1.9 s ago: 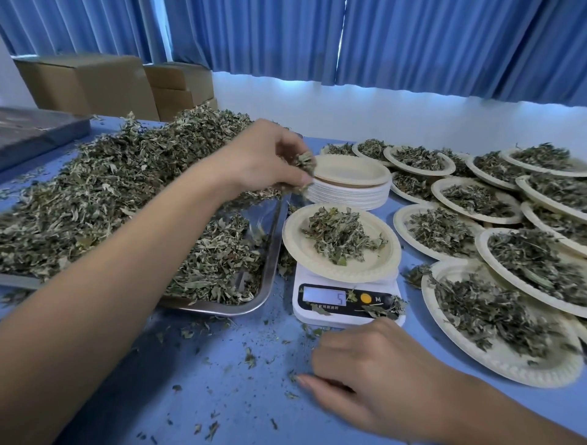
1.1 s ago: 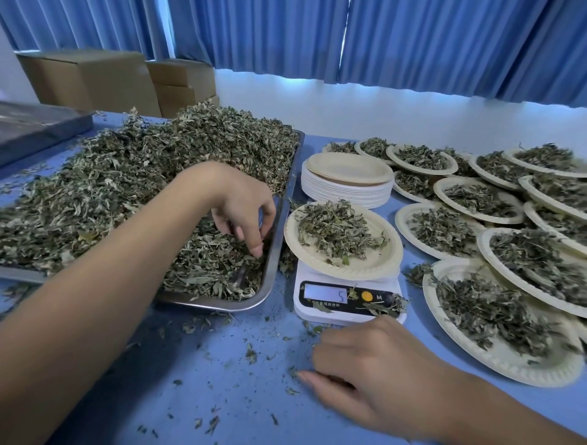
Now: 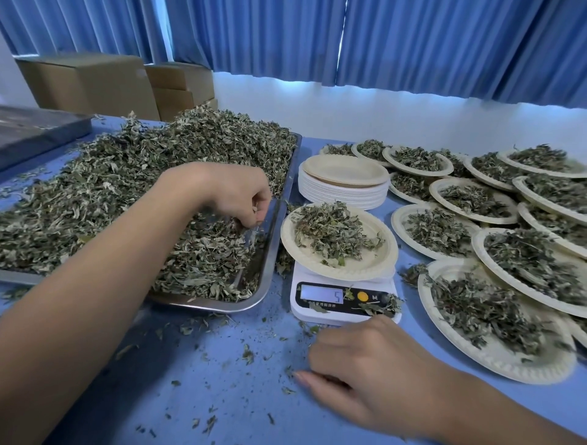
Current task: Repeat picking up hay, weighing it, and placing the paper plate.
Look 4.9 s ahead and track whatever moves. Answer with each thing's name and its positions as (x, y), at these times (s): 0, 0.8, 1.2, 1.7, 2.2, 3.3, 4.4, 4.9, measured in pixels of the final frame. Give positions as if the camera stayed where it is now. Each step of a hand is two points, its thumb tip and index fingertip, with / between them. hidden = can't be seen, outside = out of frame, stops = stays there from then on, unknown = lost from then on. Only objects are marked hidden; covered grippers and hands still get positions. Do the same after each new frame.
beige paper plate: (339, 241) (339, 241) (339, 241) (339, 241) (339, 241) (339, 241) (375, 224) (450, 198)
left hand: (244, 223)/(252, 222) (293, 196)/(299, 193) (318, 189)/(314, 192) (256, 258)/(254, 243) (242, 268)/(247, 259) (246, 208)/(258, 209) (338, 216)/(330, 201) (399, 183)/(389, 186)
right hand: (300, 365)/(339, 378) (300, 367)/(339, 375) (300, 366)/(340, 377) (300, 368)/(341, 375) (300, 370)/(340, 376) (302, 372)/(341, 378) (432, 220)/(433, 216) (502, 200)/(498, 205)

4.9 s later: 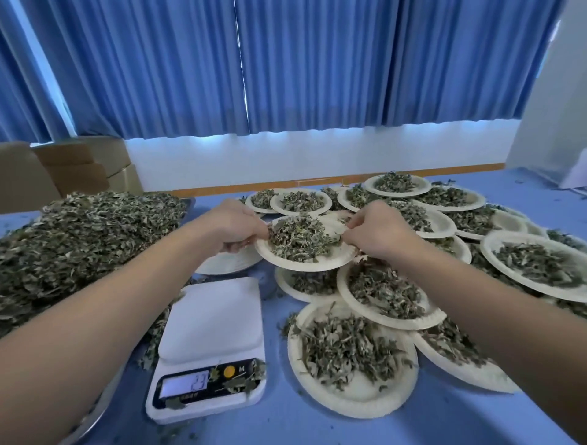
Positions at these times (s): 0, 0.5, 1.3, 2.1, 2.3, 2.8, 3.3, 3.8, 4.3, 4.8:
beige paper plate: (305, 243) (319, 181) (312, 191) (288, 195) stops
beige paper plate: (227, 257) (227, 257) (227, 257) (223, 229) (221, 230) (221, 232) (220, 231) (218, 222) (204, 203) (206, 314)
left hand: (262, 239)/(256, 242) (286, 179)/(282, 171) (283, 190)/(279, 187) (211, 248)/(205, 255) (204, 251)/(212, 252) (202, 249)/(212, 251) (204, 248)/(213, 250) (198, 230)/(198, 233) (171, 217)/(184, 214) (172, 351)/(184, 340)
right hand: (349, 234)/(351, 238) (350, 173)/(357, 170) (338, 186)/(343, 182) (220, 246)/(219, 250) (222, 247)/(220, 251) (217, 246)/(225, 252) (219, 245)/(235, 246) (234, 233)/(231, 229) (238, 219)/(228, 220) (202, 363)/(218, 341)

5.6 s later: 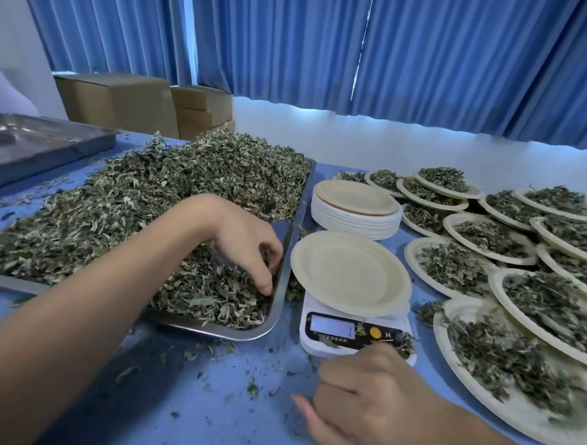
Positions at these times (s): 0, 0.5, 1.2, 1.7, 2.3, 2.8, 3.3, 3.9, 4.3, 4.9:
handful of dried hay: hidden (255, 284) (252, 210) (344, 266) (342, 259) stops
left hand: (268, 294)/(269, 275) (264, 300)/(271, 285) (268, 200)/(269, 206) (379, 244)/(373, 249) unknown

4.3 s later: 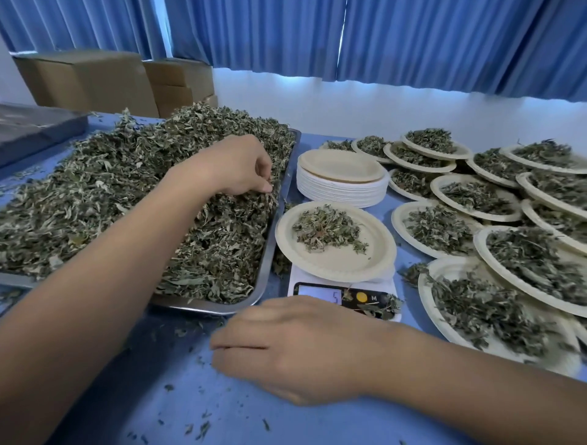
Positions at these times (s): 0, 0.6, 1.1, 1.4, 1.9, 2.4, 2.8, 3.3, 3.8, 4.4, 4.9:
pinch of dried hay: hidden (266, 205) (307, 180) (324, 218) hidden hidden hidden hidden hidden hidden hidden
left hand: (272, 188)/(266, 188) (255, 218)/(264, 202) (313, 186)/(315, 174) (348, 199)/(339, 206) (257, 231)/(259, 215) (260, 208)/(266, 200) (341, 229)/(344, 209) (335, 208)/(342, 203) (329, 203)/(346, 190) (332, 179)/(329, 170) (276, 170)/(275, 169)
right hand: (248, 352)/(225, 347) (411, 191)/(407, 202) (404, 242)/(398, 251) (404, 242)/(397, 245) (402, 243)/(392, 245) (404, 244)/(391, 247) (403, 243)/(390, 243) (402, 246)/(390, 243) (404, 246)/(390, 244) (405, 246)/(391, 246) (401, 238)/(392, 238)

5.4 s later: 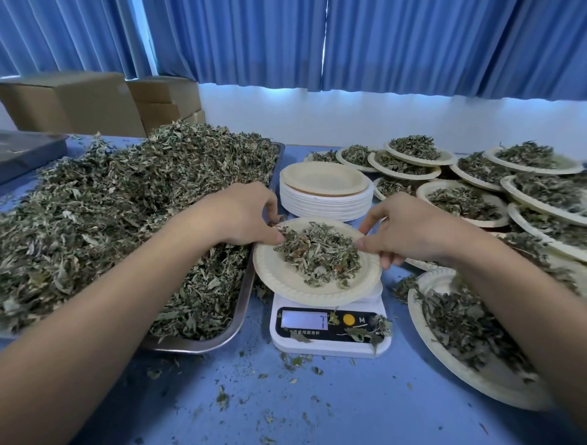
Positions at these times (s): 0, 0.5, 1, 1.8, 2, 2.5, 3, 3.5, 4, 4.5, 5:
beige paper plate: (317, 261) (365, 240) (494, 191) (456, 192) (462, 192) (452, 189) stops
beige paper plate: (325, 179) (325, 179) (325, 179) (325, 179) (325, 179) (325, 179) (329, 177) (328, 178) (327, 177) (326, 170) (335, 154)
left hand: (286, 238)/(274, 225) (319, 220)/(301, 218) (443, 173)/(420, 169) (415, 183)/(403, 184) (411, 182)/(410, 185) (369, 160)/(368, 167) (325, 193)/(328, 198) (322, 193)/(327, 195) (322, 191)/(327, 193) (322, 181)/(326, 184) (316, 155)/(323, 148)
right hand: (353, 243)/(361, 239) (408, 219)/(406, 212) (527, 184)/(525, 182) (467, 192)/(486, 176) (494, 176)/(491, 168) (416, 161)/(404, 164) (340, 192)/(345, 201) (333, 191)/(340, 197) (361, 184)/(365, 193) (356, 175)/(357, 182) (366, 152)/(357, 153)

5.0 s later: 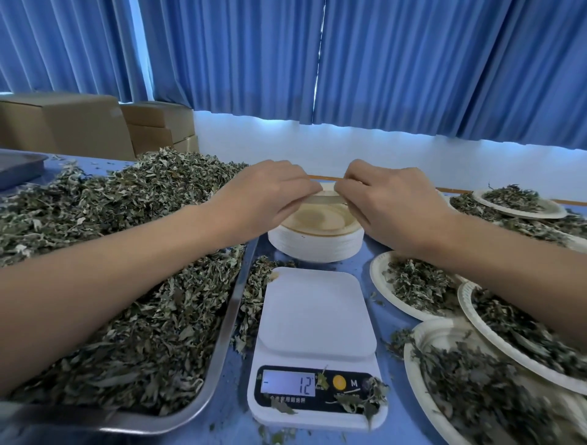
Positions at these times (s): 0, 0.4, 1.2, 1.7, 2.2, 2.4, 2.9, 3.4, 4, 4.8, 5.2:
beige paper plate: (326, 193) (323, 304) (305, 304) (305, 304) (305, 304) (305, 304) (305, 304) (305, 304) (305, 304) (334, 285) (509, 262)
handful of dried hay: hidden hidden hidden (223, 257) (275, 224) (298, 276) (310, 288) (310, 288) (310, 288) (339, 265) (499, 250)
left hand: (306, 193)/(313, 186) (312, 341)/(328, 330) (217, 306)/(238, 257) (219, 282)/(231, 249) (289, 248)/(284, 229) (317, 283)/(326, 249) (205, 296)/(213, 271) (251, 245)/(249, 251) (308, 239)/(297, 239) (307, 239)/(296, 244) (456, 226)/(439, 229)
right hand: (357, 192)/(348, 193) (415, 361)/(363, 334) (385, 320)/(384, 318) (387, 329)/(385, 325) (374, 314)/(383, 320) (374, 317)/(381, 319) (373, 323)/(377, 318) (388, 287)/(384, 297) (349, 247)/(353, 256) (393, 269)/(401, 271) (553, 262)/(550, 264)

